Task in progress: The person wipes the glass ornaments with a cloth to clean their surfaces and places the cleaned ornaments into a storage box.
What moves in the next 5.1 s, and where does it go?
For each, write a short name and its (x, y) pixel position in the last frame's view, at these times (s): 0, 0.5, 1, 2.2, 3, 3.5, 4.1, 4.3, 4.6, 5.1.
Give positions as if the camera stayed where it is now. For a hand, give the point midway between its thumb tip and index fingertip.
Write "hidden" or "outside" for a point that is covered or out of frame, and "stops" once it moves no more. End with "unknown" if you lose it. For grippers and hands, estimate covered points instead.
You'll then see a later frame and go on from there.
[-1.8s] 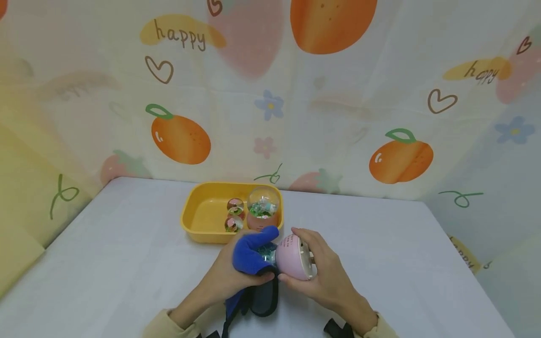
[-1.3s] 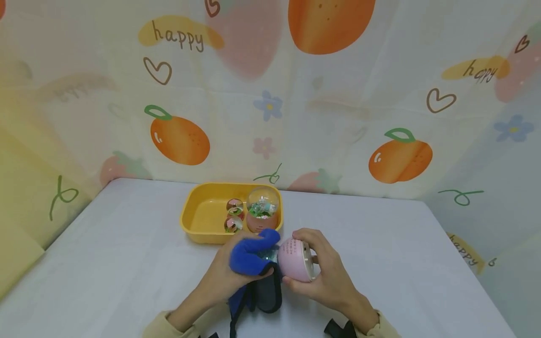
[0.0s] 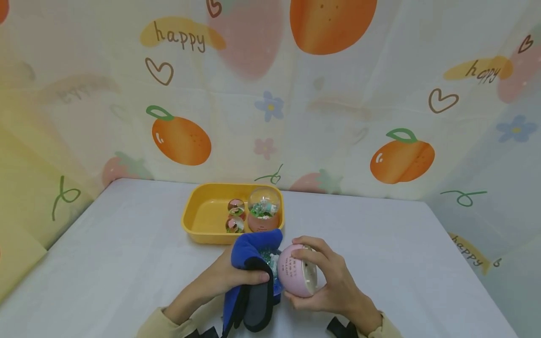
snow globe with pink base: (287, 269) (287, 257) (291, 262) (289, 281) (286, 272) (288, 260) (291, 253) stops
right hand: (284, 270) (282, 252) (284, 257) (283, 286) (285, 273) (289, 253) (292, 248) (296, 247) (287, 253) (285, 251)

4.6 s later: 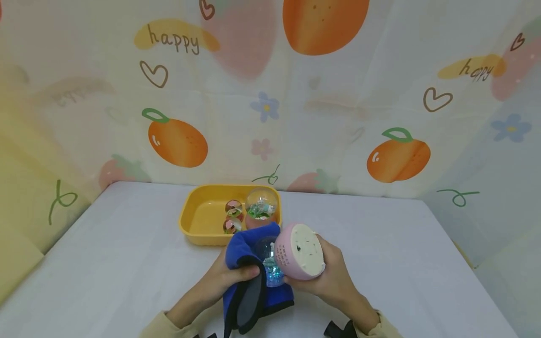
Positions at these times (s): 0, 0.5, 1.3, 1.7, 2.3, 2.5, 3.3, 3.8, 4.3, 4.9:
snow globe with pink base: (291, 255) (291, 252) (290, 248) (284, 258) (283, 267) (284, 261) (285, 273) (283, 269) (282, 275) (284, 274)
right hand: (284, 253) (282, 251) (281, 252) (277, 260) (275, 266) (275, 264) (271, 271) (273, 269) (270, 273) (271, 269)

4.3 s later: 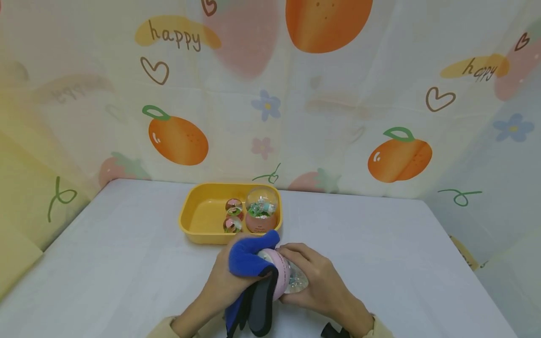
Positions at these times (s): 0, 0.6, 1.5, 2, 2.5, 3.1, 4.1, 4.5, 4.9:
snow globe with pink base: (282, 274) (285, 273) (282, 263) (283, 259) (283, 263) (285, 264) (283, 267) (284, 268) (281, 271)
blue and gray cleaning cloth: (252, 279) (247, 270) (251, 271) (249, 266) (246, 265) stops
left hand: (261, 250) (252, 242) (261, 249) (258, 244) (256, 242) (256, 245) (255, 243) (256, 247) (253, 243)
right hand: (270, 272) (272, 268) (275, 259) (280, 254) (279, 258) (278, 259) (278, 265) (279, 268) (277, 271)

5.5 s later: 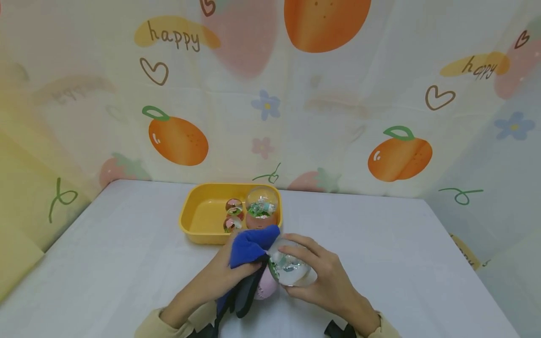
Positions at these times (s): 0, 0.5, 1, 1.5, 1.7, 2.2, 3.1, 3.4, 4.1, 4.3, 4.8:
blue and gray cleaning cloth: (248, 265) (250, 261) (251, 266) (242, 257) (246, 262) (247, 259) (244, 256) (244, 254) (252, 260) stops
right hand: (276, 265) (281, 260) (278, 268) (282, 265) (287, 260) (283, 253) (278, 260) (280, 256) (274, 267) stops

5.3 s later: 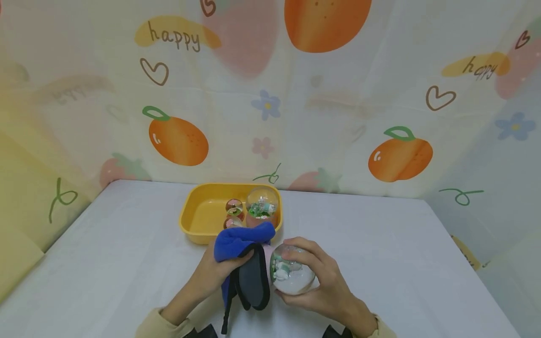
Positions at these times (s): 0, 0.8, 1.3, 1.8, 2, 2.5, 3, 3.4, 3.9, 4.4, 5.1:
left hand: (249, 243) (258, 246) (254, 246) (255, 244) (255, 244) (257, 248) (251, 245) (256, 246) (257, 252) (255, 247) (252, 246)
right hand: (276, 271) (273, 275) (279, 269) (273, 263) (277, 254) (280, 258) (278, 263) (277, 267) (275, 271) stops

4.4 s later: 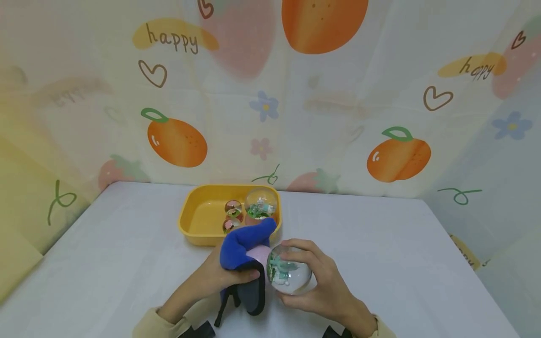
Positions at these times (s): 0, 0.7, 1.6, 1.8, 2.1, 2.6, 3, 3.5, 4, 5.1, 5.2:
right hand: (275, 273) (276, 275) (276, 259) (276, 257) (276, 262) (273, 270) (273, 269) (277, 271) (275, 276) (275, 260) (275, 260)

